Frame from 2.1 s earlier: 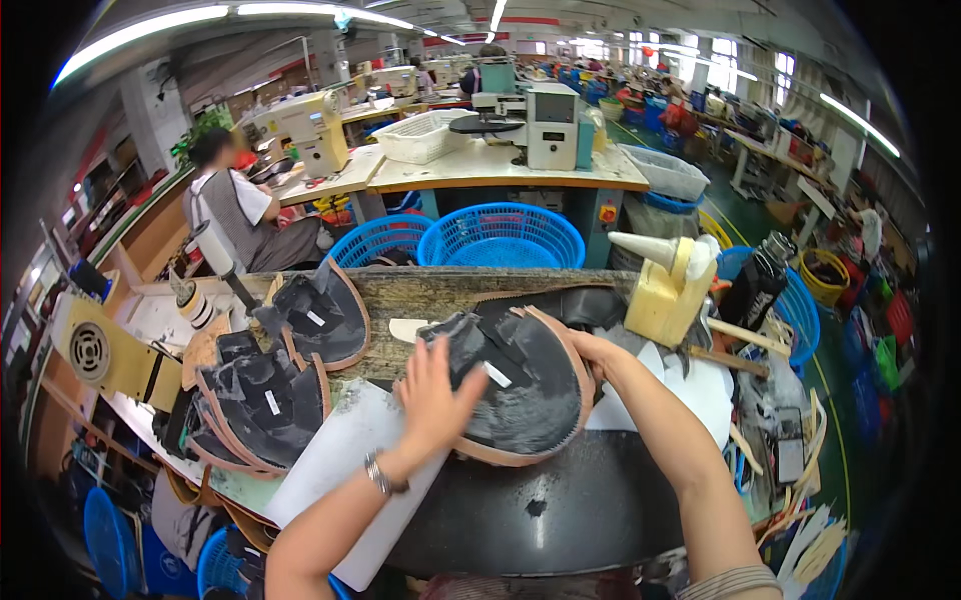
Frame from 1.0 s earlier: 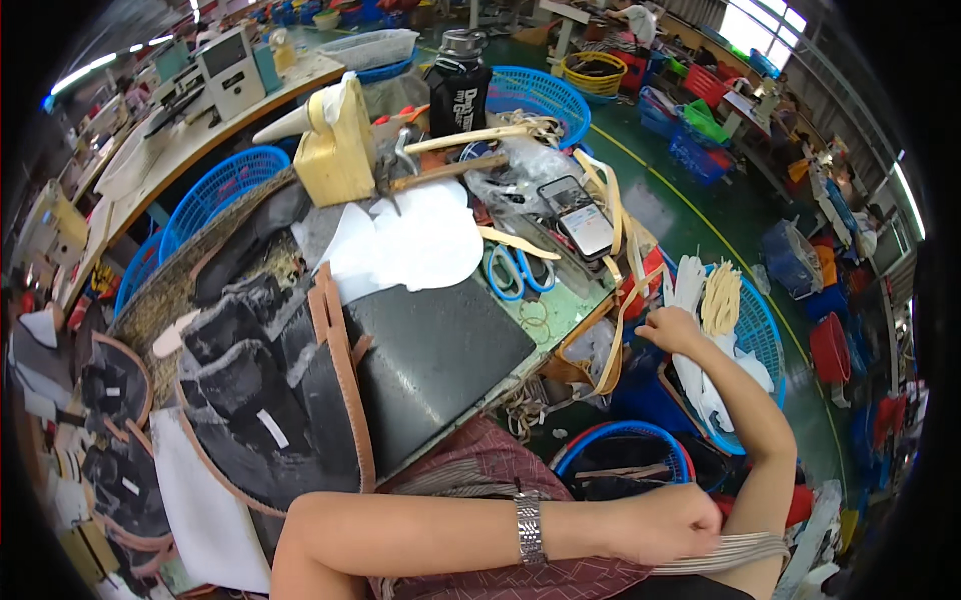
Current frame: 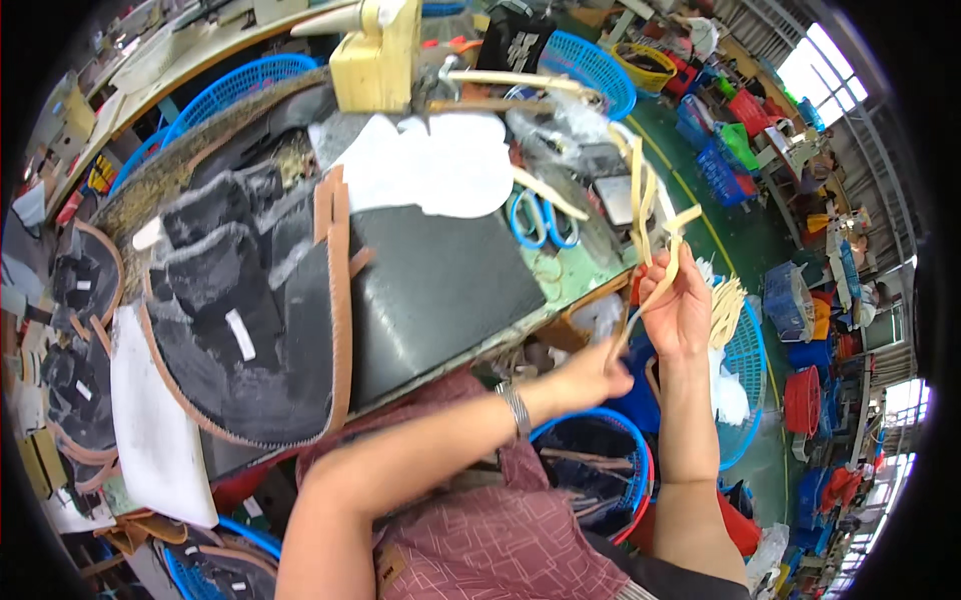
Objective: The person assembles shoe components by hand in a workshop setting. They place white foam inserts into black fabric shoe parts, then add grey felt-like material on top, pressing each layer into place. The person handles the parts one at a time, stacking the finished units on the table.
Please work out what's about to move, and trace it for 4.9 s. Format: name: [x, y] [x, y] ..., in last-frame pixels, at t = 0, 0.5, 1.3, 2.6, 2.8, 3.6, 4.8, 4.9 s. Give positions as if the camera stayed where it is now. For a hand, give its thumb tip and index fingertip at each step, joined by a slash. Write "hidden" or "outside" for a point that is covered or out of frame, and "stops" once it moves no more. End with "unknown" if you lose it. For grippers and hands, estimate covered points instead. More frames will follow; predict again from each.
white tape strip with tan backing: [664, 279] [706, 288] [681, 308] [645, 363] [663, 345] [624, 436] [386, 378] [355, 389]
left hand: [628, 388]/[626, 364] [711, 317]/[713, 329] [527, 385]/[529, 370] [487, 386]/[497, 409] [527, 424]/[530, 414] [484, 466]/[495, 466] [340, 373]/[347, 335] [316, 373]/[318, 340]
right hand: [687, 248]/[674, 243] [643, 374]/[591, 375] [856, 205]/[847, 192] [707, 376]/[693, 353] [753, 293]/[739, 288] [738, 421]/[715, 400] [417, 368]/[425, 354] [425, 368]/[434, 353]

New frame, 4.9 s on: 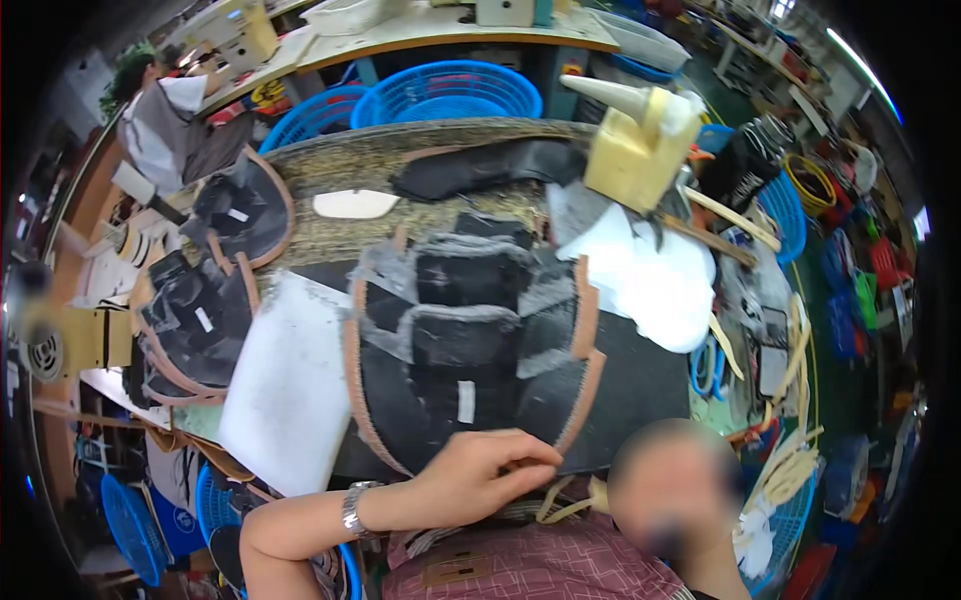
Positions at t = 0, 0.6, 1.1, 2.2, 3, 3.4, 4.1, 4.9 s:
white tape strip with tan backing: [578, 499] [437, 346] [475, 348] [518, 329] [496, 336] [528, 331] [554, 410] [514, 456]
left hand: [537, 468]/[548, 440] [436, 346]/[441, 313] [433, 332]/[433, 315] [497, 339]/[496, 323] [449, 313]/[467, 293] [436, 364]/[459, 321] [551, 429]/[560, 362] [489, 431]/[496, 459]
right hand: [647, 513]/[652, 501] [456, 348]/[447, 338] [501, 371]/[503, 353] [510, 393]/[523, 376] [472, 320]/[469, 333] [566, 353]/[570, 334] [609, 413]/[590, 401] [523, 483]/[521, 464]

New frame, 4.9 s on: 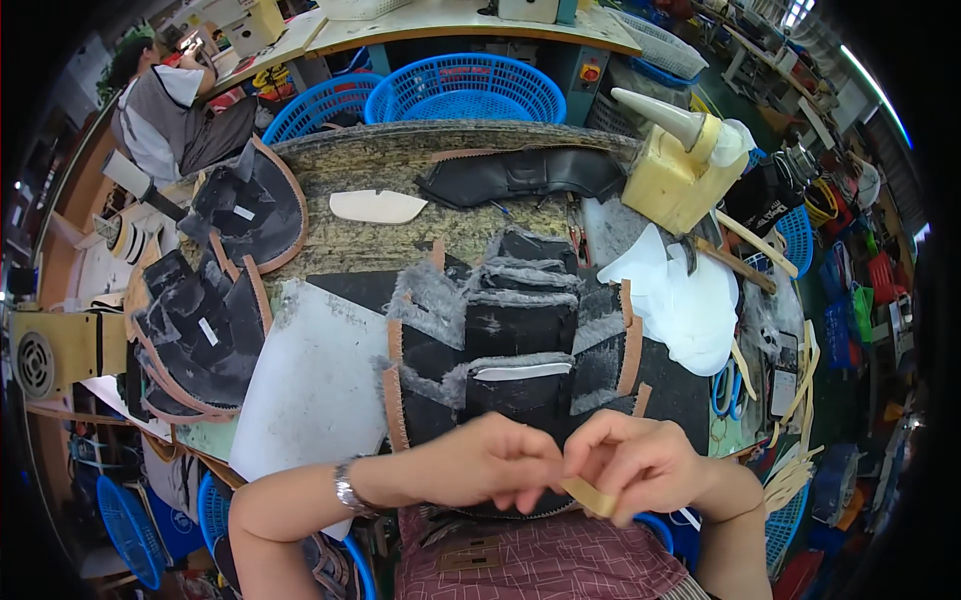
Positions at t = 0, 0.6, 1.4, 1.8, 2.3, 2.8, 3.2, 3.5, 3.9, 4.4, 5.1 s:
white tape strip with tan backing: [587, 495] [519, 340] [575, 327] [600, 315] [640, 355] [780, 351] [582, 367] [495, 332] [526, 331] [596, 331] [621, 381]
black shoe upper with brown trim: [514, 408] [513, 428] [519, 423] [526, 428] [521, 429] [315, 450] [278, 382] stops
left hand: [560, 470]/[560, 493] [487, 333]/[491, 289] [519, 310]/[518, 288] [557, 315]/[554, 296] [529, 366]/[528, 276] [247, 403]/[191, 312] [460, 347]/[459, 275] [483, 336]/[497, 301] [493, 325]/[495, 303] [532, 326]/[536, 294] [523, 345]/[532, 326]
right hand: [602, 522]/[598, 505] [544, 351]/[536, 336] [607, 351]/[605, 336] [630, 329]/[640, 300] [655, 375]/[657, 371] [797, 329]/[791, 329] [598, 379]/[585, 365] [511, 343]/[500, 330] [544, 356]/[537, 338] [625, 347]/[628, 324] [651, 405]/[659, 396]

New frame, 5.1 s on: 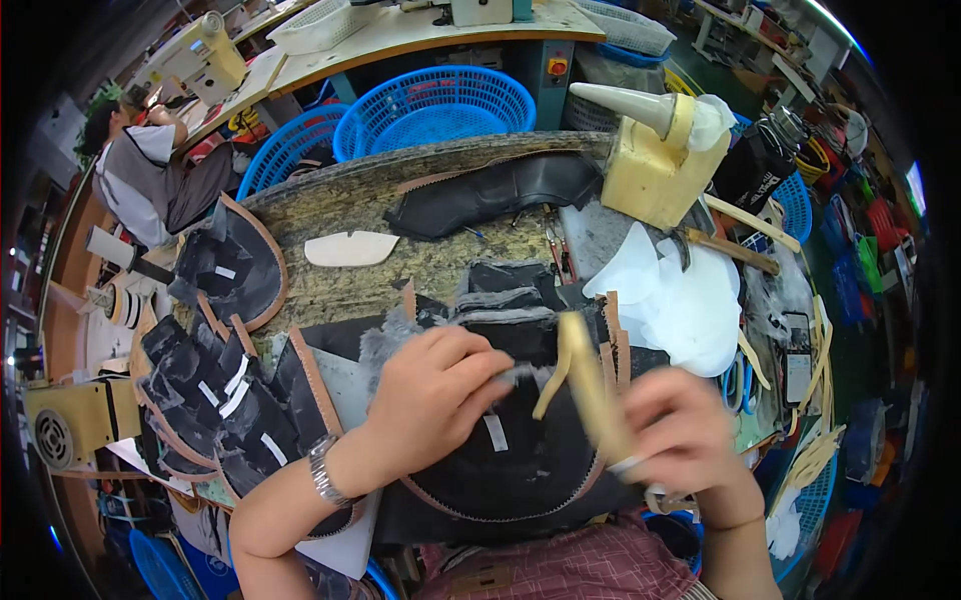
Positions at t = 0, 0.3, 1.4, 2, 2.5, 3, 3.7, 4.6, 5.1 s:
white tape strip with tan backing: [604, 420] [684, 377] [547, 365] [593, 339] [639, 377] [756, 335] [696, 402] [479, 434] [534, 440]
black shoe upper with brown trim: [500, 435] [513, 531] [495, 478] [495, 478] [495, 478] [499, 429] [254, 403] stops
black shoe upper with brown trim: hidden [525, 436] [505, 383] [529, 397] [520, 413] [505, 330] [327, 370] stops
black shoe upper with brown trim: hidden hidden hidden hidden hidden hidden [520, 382] [499, 491] [499, 492]
left hand: [500, 388]/[506, 369] [509, 518]/[532, 487] [484, 358]/[484, 341] [552, 345]/[547, 320] [540, 381]/[544, 314] [444, 416]/[445, 382] [485, 348]/[458, 303] [478, 448]/[476, 407] [479, 432]/[476, 411]
right hand: [639, 443]/[647, 432] [682, 335]/[668, 327] [584, 385]/[584, 361] [623, 356]/[630, 309] [646, 366]/[646, 365] [764, 326]/[756, 329] [694, 384]/[683, 367] [491, 443]/[485, 430] [574, 462]/[575, 438]

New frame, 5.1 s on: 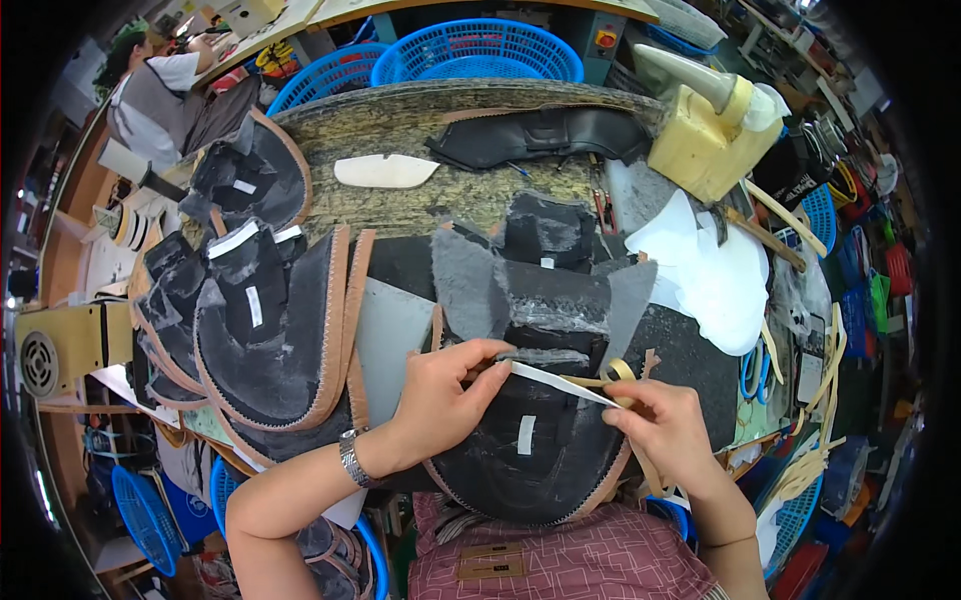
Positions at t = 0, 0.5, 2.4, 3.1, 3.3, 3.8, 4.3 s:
white tape strip with tan backing: [568, 385] [617, 378] [796, 473] [546, 334] [548, 324] [601, 342] [647, 350]
black shoe upper with brown trim: [526, 438] [537, 444] [548, 426] stops
black shoe upper with brown trim: [544, 304] [544, 304] [544, 304] [577, 310] [576, 303] [590, 308] [557, 316]
left hand: [512, 369]/[510, 347] [558, 379]/[566, 355] [595, 480]/[628, 463] [534, 332]/[543, 306] [534, 338]/[544, 308] [564, 328]/[570, 307] [597, 338]/[606, 312]
right hand: [605, 415]/[608, 391] [619, 401]/[645, 354] unknown

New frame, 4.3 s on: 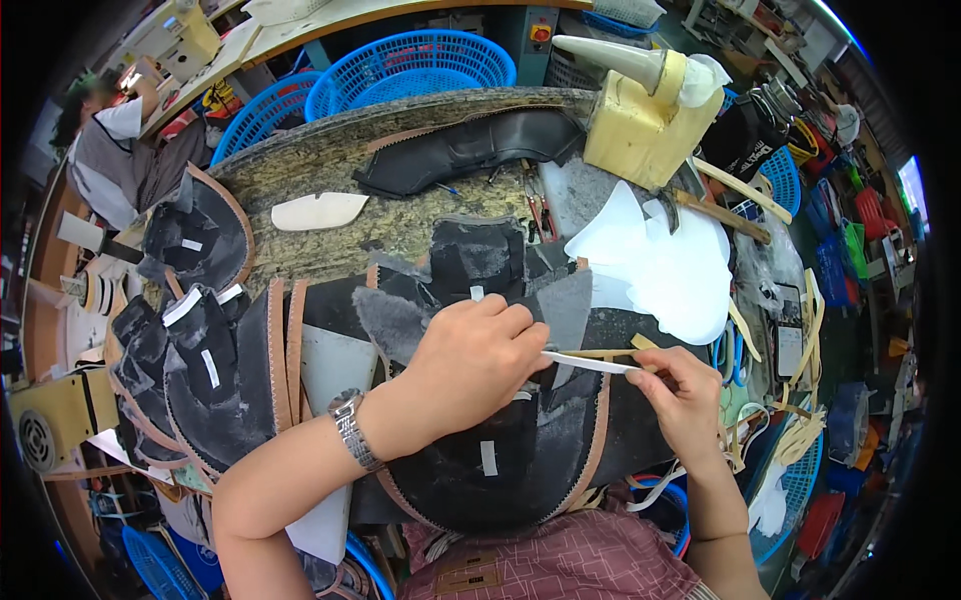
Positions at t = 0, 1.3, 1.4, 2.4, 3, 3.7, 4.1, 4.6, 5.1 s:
white tape strip with tan backing: [593, 361] [471, 244] [473, 244] [549, 249] [617, 281] [567, 423] [583, 292] [547, 334] [559, 298]
black shoe upper with brown trim: [488, 345] [457, 400] stops
black shoe upper with brown trim: [478, 270] [482, 291] [484, 291] [482, 294] [505, 374] [461, 355] stops
black shoe upper with brown trim: hidden hidden hidden hidden [512, 312] [492, 291] [454, 279] [452, 293] [441, 295]
left hand: [536, 359]/[541, 332] [459, 259]/[467, 232] [459, 256]/[467, 230] [512, 244]/[508, 226] [472, 363]/[487, 322] [467, 261]/[468, 246] [445, 270]/[444, 230] [436, 259]/[436, 242] [441, 259]/[449, 242]
right hand: [629, 380]/[640, 359] [483, 254]/[476, 250] [483, 253]/[477, 249] [556, 263]/[573, 237] [622, 255]/[617, 261] [556, 395]/[562, 390] [607, 246]/[599, 251] [495, 305]/[495, 308] [458, 247]/[455, 245]

